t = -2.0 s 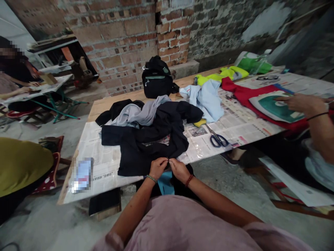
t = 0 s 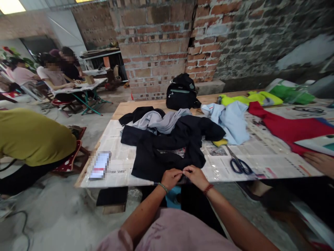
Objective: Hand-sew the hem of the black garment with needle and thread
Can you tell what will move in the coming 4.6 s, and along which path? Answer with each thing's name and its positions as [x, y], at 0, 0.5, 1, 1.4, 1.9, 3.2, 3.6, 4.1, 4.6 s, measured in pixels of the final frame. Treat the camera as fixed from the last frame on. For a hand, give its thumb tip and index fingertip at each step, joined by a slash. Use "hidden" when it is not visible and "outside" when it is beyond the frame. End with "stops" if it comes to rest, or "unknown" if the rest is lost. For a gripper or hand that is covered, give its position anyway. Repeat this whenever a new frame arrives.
sewing needle with thread: [183, 172] [182, 171] [184, 172] [185, 172] [184, 170] [198, 154] [194, 158] [218, 136] [235, 125]
right hand: [185, 171]/[183, 172] [184, 170]/[182, 172] [185, 169]/[186, 170] [186, 165]/[188, 167] [184, 167]/[185, 166] [208, 147]/[205, 148] [197, 158]/[191, 159] [220, 138]/[216, 137] [236, 127]/[233, 125]

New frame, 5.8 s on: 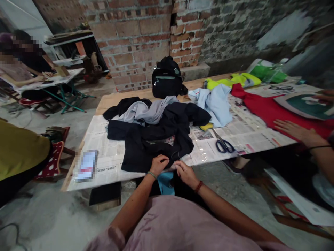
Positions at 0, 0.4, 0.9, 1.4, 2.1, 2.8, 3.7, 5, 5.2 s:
sewing needle with thread: [174, 163] [173, 164] [173, 163] [172, 163] [172, 163] [172, 162] [173, 163] [183, 150] [185, 169]
right hand: [177, 166]/[174, 164] [175, 165]/[172, 167] [175, 165]/[172, 167] [174, 165]/[172, 167] [174, 165]/[172, 168] [174, 163]/[172, 165] [174, 164]/[174, 165] [188, 152]/[184, 145] [191, 184]/[186, 170]

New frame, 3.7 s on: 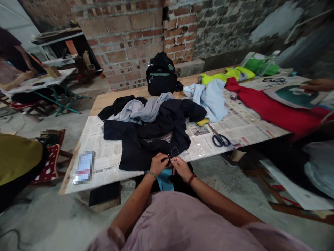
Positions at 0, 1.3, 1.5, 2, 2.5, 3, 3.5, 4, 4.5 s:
sewing needle with thread: [171, 160] [179, 146] [182, 165] [184, 158] [193, 161] [215, 159] [210, 159] [178, 161] [212, 162]
right hand: [172, 161]/[171, 162] [184, 148]/[180, 142] [189, 179]/[183, 166] [185, 158]/[185, 157] [195, 164]/[195, 159] [227, 157]/[223, 154] [210, 159]/[211, 156] [182, 162]/[182, 162] [216, 162]/[214, 162]

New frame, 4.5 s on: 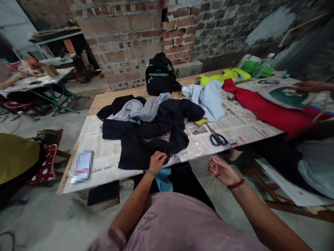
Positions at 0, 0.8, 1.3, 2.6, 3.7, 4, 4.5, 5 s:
sewing needle with thread: [210, 160] [215, 156] [166, 149] [167, 144] [182, 117] [189, 108] [199, 95] [213, 81]
right hand: [214, 161]/[211, 160] [213, 156]/[215, 155] [165, 150]/[166, 152] [169, 140]/[171, 141] [185, 118]/[180, 118] [191, 110]/[187, 109] [200, 97]/[197, 97] [214, 83]/[211, 82]

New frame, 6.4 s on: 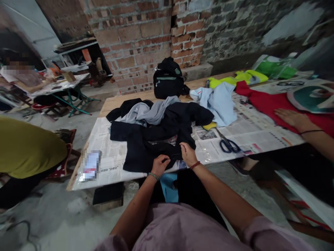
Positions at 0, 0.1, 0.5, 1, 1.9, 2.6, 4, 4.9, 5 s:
sewing needle with thread: [181, 145] [186, 143] [186, 143] [186, 143] [186, 143] [185, 143] [187, 142] [180, 148] [180, 147]
left hand: [169, 160]/[170, 160] [170, 160]/[172, 161] [167, 169]/[168, 163] [126, 174]/[131, 165] [169, 166]/[169, 164] [168, 163]/[169, 163] [169, 166]/[172, 165] [172, 167]/[174, 164] [172, 167]/[174, 165]
right hand: [182, 146]/[179, 144] [185, 145]/[182, 143] [187, 145]/[184, 143] [187, 145]/[185, 144] [187, 145]/[184, 143] [187, 145]/[184, 144] [188, 142]/[186, 141] [181, 148]/[179, 148] [182, 147]/[180, 148]

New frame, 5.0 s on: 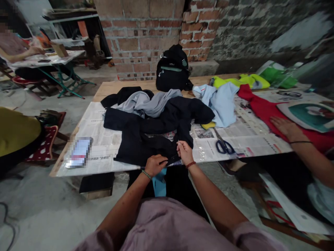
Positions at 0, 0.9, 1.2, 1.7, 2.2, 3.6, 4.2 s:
sewing needle with thread: [177, 143] [171, 147] [169, 151] [169, 152] [169, 153] [166, 152] [163, 153]
right hand: [179, 143]/[177, 143] [174, 149]/[169, 148] [172, 153]/[168, 152] [173, 153]/[169, 155] [171, 155]/[169, 158] [169, 154]/[165, 154] [167, 156]/[162, 154]

